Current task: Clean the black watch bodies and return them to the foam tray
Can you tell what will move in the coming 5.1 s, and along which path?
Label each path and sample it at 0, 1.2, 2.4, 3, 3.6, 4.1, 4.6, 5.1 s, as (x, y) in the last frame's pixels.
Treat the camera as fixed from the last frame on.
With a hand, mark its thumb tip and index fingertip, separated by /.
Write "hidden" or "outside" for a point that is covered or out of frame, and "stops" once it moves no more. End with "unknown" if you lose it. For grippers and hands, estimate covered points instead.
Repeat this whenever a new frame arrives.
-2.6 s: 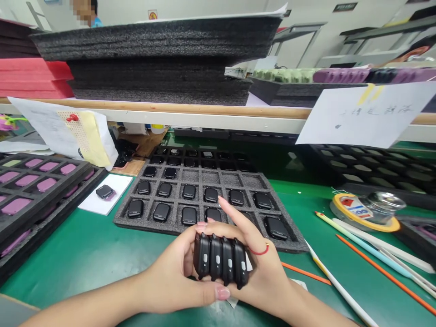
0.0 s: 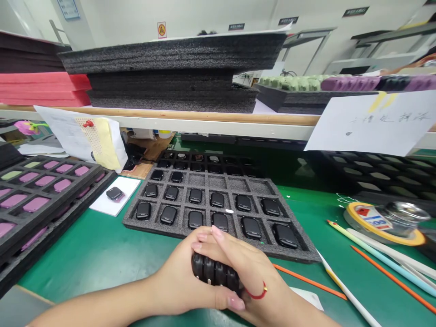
stack of black watch bodies: (215, 272) (212, 274) (204, 260) (205, 254) (208, 264) (204, 259) (204, 258) (202, 255)
white wiping cloth: (249, 296) (249, 296) (249, 296) (249, 296) (249, 296) (249, 296) (249, 296) (237, 289)
white wrapped cleaning tool: (307, 298) hidden hidden hidden (292, 285) (244, 277) (280, 260) (304, 284)
left hand: (247, 312)/(228, 243) (233, 295)/(222, 231) (234, 295)/(218, 244) (232, 273)/(219, 239) (236, 297)/(219, 237) (230, 281)/(222, 248) (233, 282)/(219, 248) (230, 276)/(217, 242)
right hand: (209, 295)/(214, 232) (222, 306)/(220, 243) (229, 278)/(220, 256) (242, 274)/(234, 262) (281, 279)/(276, 271) (237, 262)/(224, 268) (265, 254)/(260, 255) (248, 281)/(244, 277)

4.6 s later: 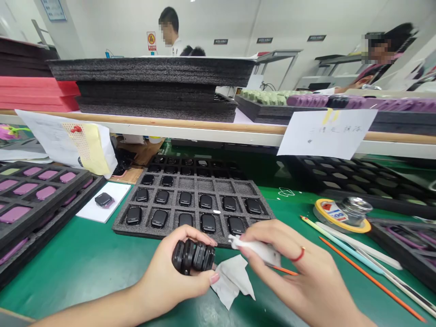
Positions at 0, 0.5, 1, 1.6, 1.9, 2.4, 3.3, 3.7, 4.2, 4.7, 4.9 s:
stack of black watch bodies: (193, 256) (192, 253) (187, 251) (193, 261) (202, 270) (212, 273) (205, 269) (203, 271) (193, 253) (197, 261) (197, 262)
white wiping cloth: (232, 279) (224, 282) (205, 259) (227, 253) stops
white wrapped cleaning tool: (258, 251) (281, 272) stops
clear protective film: hidden hidden hidden hidden hidden hidden hidden hidden hidden (235, 225) (228, 219)
left hand: (219, 275)/(207, 246) (217, 270)/(205, 240) (216, 270)/(202, 243) (223, 283)/(205, 247) (225, 293)/(218, 252) (222, 314)/(221, 240) (234, 307)/(229, 254) (218, 285)/(221, 253) (202, 247)/(214, 238) (194, 241)/(216, 246) (193, 243)/(217, 246)
right hand: (246, 247)/(242, 248) (233, 275)/(230, 273) (215, 252)/(205, 259) (217, 239)/(203, 220) (196, 293)/(188, 220) (191, 298)/(196, 213) (193, 289)/(201, 217) (259, 224)/(235, 194) (211, 269)/(214, 262) (241, 228)/(240, 228) (241, 225)/(240, 212)

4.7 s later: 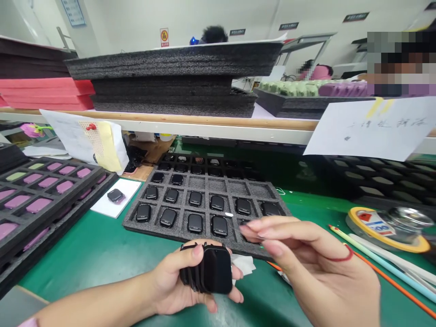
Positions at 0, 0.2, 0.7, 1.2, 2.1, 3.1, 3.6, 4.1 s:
stack of black watch bodies: (206, 268) (206, 270) (205, 272) (201, 269) (194, 255) (199, 265) (200, 269) (197, 270)
clear protective film: (251, 233) (242, 226) (227, 270) hidden hidden hidden hidden hidden
clear protective film: hidden hidden hidden hidden hidden (239, 234) (224, 236) hidden
left hand: (203, 246)/(228, 254) (203, 249)/(229, 254) (201, 244)/(226, 258) (206, 253)/(222, 250) (203, 232)/(208, 235) (199, 229)/(219, 254) (200, 230)/(221, 260) (203, 239)/(216, 262)
right hand: (258, 237)/(257, 237) (259, 233)/(258, 218) (266, 309)/(238, 285) (211, 318)/(204, 262) (242, 190)/(242, 181) (247, 228)/(246, 243) (244, 261)/(232, 260) unknown

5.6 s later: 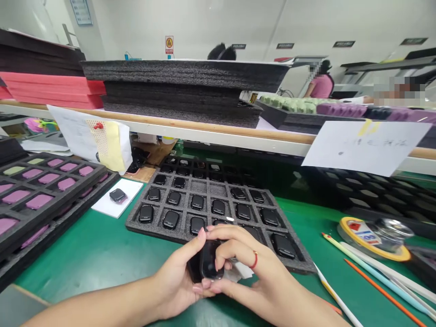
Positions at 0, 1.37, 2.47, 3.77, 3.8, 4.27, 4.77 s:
stack of black watch bodies: (205, 262) (209, 264) (203, 262) (215, 262) stops
clear protective film: hidden hidden hidden (237, 232) (236, 235) (228, 253) hidden
left hand: (206, 224)/(220, 257) (210, 233)/(224, 259) (216, 231)/(216, 258) (208, 226)/(231, 255) (207, 226)/(230, 255) (209, 225)/(227, 256) (210, 229)/(225, 255)
right hand: (212, 286)/(217, 275) (213, 307)/(209, 257) (213, 187)/(213, 181) (271, 243)/(257, 224) (275, 249)/(256, 228) (252, 275)/(234, 259) (211, 299)/(209, 250)

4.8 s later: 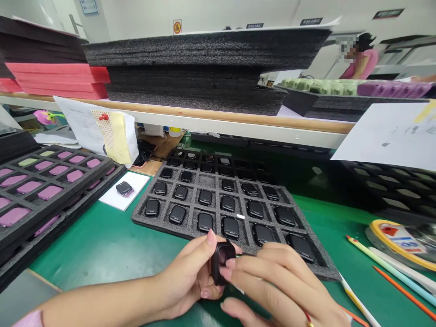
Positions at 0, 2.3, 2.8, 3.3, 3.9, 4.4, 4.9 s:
stack of black watch bodies: hidden (170, 162) (186, 163) (193, 170) (234, 261) (235, 265) (231, 270)
right hand: (219, 304)/(218, 253) (166, 162)/(167, 159) (181, 162)/(183, 160) (185, 179)/(184, 161) (213, 270)/(225, 209) (213, 274)/(232, 206) (212, 294)/(228, 214)

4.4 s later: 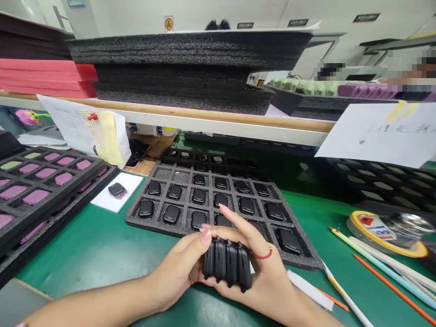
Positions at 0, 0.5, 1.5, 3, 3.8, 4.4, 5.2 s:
stack of black watch bodies: (227, 263) (223, 268) (218, 275) (215, 278) (222, 265) (222, 266) (228, 267)
left hand: (217, 226)/(233, 251) (250, 307)/(245, 261) (240, 303)/(242, 261) (249, 302)/(250, 265) outside/(232, 236) (247, 303)/(229, 240) (221, 253)/(229, 229)
right hand: (206, 273)/(223, 205) (205, 292)/(219, 214) (199, 308)/(201, 233) (221, 278)/(200, 217) (201, 280)/(212, 215) (205, 287)/(206, 226) (202, 289)/(227, 203)

